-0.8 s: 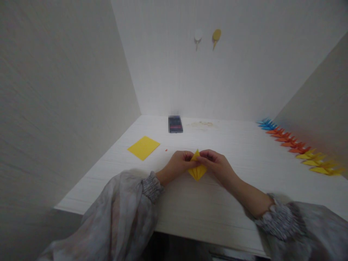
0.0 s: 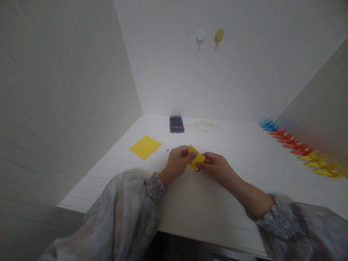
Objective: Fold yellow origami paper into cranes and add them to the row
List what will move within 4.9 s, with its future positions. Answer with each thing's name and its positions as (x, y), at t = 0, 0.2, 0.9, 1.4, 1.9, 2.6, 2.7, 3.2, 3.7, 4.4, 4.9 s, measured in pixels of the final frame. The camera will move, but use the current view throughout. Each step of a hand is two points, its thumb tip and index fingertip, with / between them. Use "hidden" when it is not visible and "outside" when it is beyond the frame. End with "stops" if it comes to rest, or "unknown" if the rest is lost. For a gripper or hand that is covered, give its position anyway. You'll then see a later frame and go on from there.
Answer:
partly folded yellow origami paper: (196, 158) (195, 157) (194, 156) (196, 156) (195, 155) (196, 159) (195, 159) (197, 164) stops
left hand: (198, 154)/(196, 156) (197, 152)/(195, 154) (195, 151)/(193, 152) (195, 151)/(195, 152) (196, 151)/(196, 152) (196, 150)/(192, 144) (196, 150)/(191, 145) (200, 160)/(191, 148) (198, 168)/(198, 163) (198, 175)/(200, 165) (194, 178)/(197, 172)
right hand: (196, 164)/(197, 161) (197, 163)/(197, 162) (197, 164)/(196, 161) (196, 161)/(195, 163) (195, 168)/(193, 164) (196, 167)/(196, 163) (195, 168)/(196, 165) (199, 160)/(202, 165) (201, 166)/(202, 169) (204, 170)/(194, 164) (209, 170)/(198, 164)

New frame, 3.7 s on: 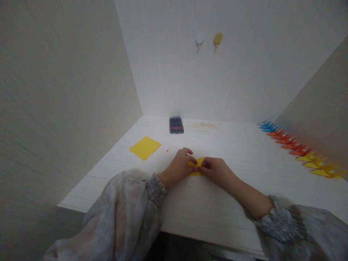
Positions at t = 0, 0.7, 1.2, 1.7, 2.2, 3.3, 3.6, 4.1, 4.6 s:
left hand: (198, 169)/(198, 164) (197, 177)/(199, 166) (194, 180)/(197, 173) (195, 179)/(197, 174) (195, 177)/(196, 174) (196, 157)/(195, 153) (196, 156)/(194, 152) (195, 156)/(193, 152) (193, 155)/(193, 152)
right hand: (200, 167)/(201, 170) (204, 171)/(194, 165) (208, 171)/(198, 165) (213, 167)/(203, 163) (206, 165)/(200, 164) (201, 161)/(199, 159) (203, 160)/(200, 157) stops

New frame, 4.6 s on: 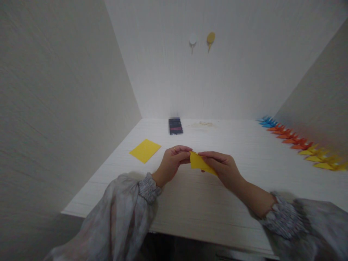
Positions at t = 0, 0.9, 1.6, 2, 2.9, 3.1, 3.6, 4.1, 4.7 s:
left hand: (191, 154)/(191, 151) (191, 153)/(191, 152) (194, 155)/(190, 154) (192, 153)/(190, 152) (198, 162)/(196, 147) (198, 161)/(194, 147) (196, 160)/(198, 151) (197, 159)/(193, 148) (194, 157)/(191, 144)
right hand: (204, 159)/(200, 155) (205, 161)/(200, 158) (203, 161)/(200, 163) (202, 161)/(201, 155) (202, 160)/(202, 156) (201, 159)/(200, 159) (202, 157)/(201, 161) stops

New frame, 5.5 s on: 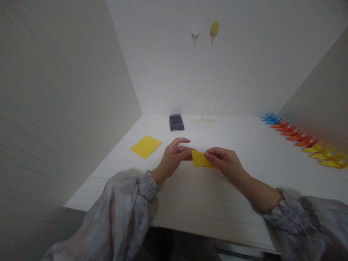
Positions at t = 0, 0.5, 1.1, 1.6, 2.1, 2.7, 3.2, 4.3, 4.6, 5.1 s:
partly folded yellow origami paper: (202, 159) (202, 161) (204, 164) (201, 169) (205, 165) (200, 168) (199, 158) (203, 156) stops
left hand: (193, 150)/(189, 143) (195, 152)/(190, 144) (197, 153)/(191, 145) (200, 162)/(191, 148) (197, 161)/(190, 149) (202, 162)/(196, 152) (200, 154)/(193, 150) (201, 168)/(203, 152) (202, 168)/(205, 153) (203, 170)/(206, 154)
right hand: (204, 155)/(204, 159) (204, 155)/(204, 159) (205, 156)/(204, 159) (201, 160)/(202, 164) (212, 149)/(211, 155) (203, 157)/(201, 155) (204, 165)/(201, 164) (207, 157)/(208, 158) (205, 165)/(205, 165) (203, 163)/(203, 164)

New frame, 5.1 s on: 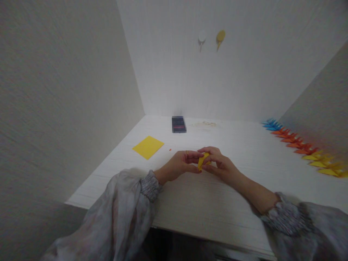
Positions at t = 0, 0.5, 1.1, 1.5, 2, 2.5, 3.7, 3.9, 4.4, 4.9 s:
partly folded yellow origami paper: (203, 160) (203, 158) (202, 158) (202, 159) (202, 160) (202, 153) stops
left hand: (202, 173)/(206, 157) (201, 171)/(205, 154) (201, 170)/(204, 155) (202, 171)/(204, 155) (202, 171)/(203, 155) (201, 167)/(201, 152) (202, 167)/(200, 151) (201, 166)/(199, 153) (201, 166)/(198, 153) (201, 168)/(197, 155)
right hand: (203, 166)/(203, 167) (204, 160)/(205, 163) (202, 162)/(204, 163) (202, 161)/(205, 164) (203, 159)/(206, 162) (202, 155)/(204, 157) (203, 156)/(203, 162) stops

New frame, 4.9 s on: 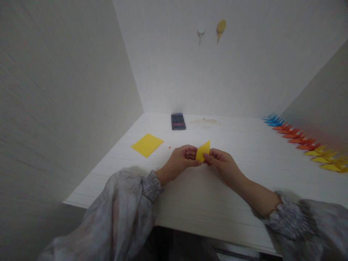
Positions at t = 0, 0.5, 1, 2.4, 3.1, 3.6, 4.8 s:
left hand: (203, 165)/(199, 152) (204, 164)/(200, 154) (205, 159)/(204, 160) (205, 173)/(210, 160) (207, 165)/(204, 157) (208, 161)/(204, 166) (204, 158)/(203, 161)

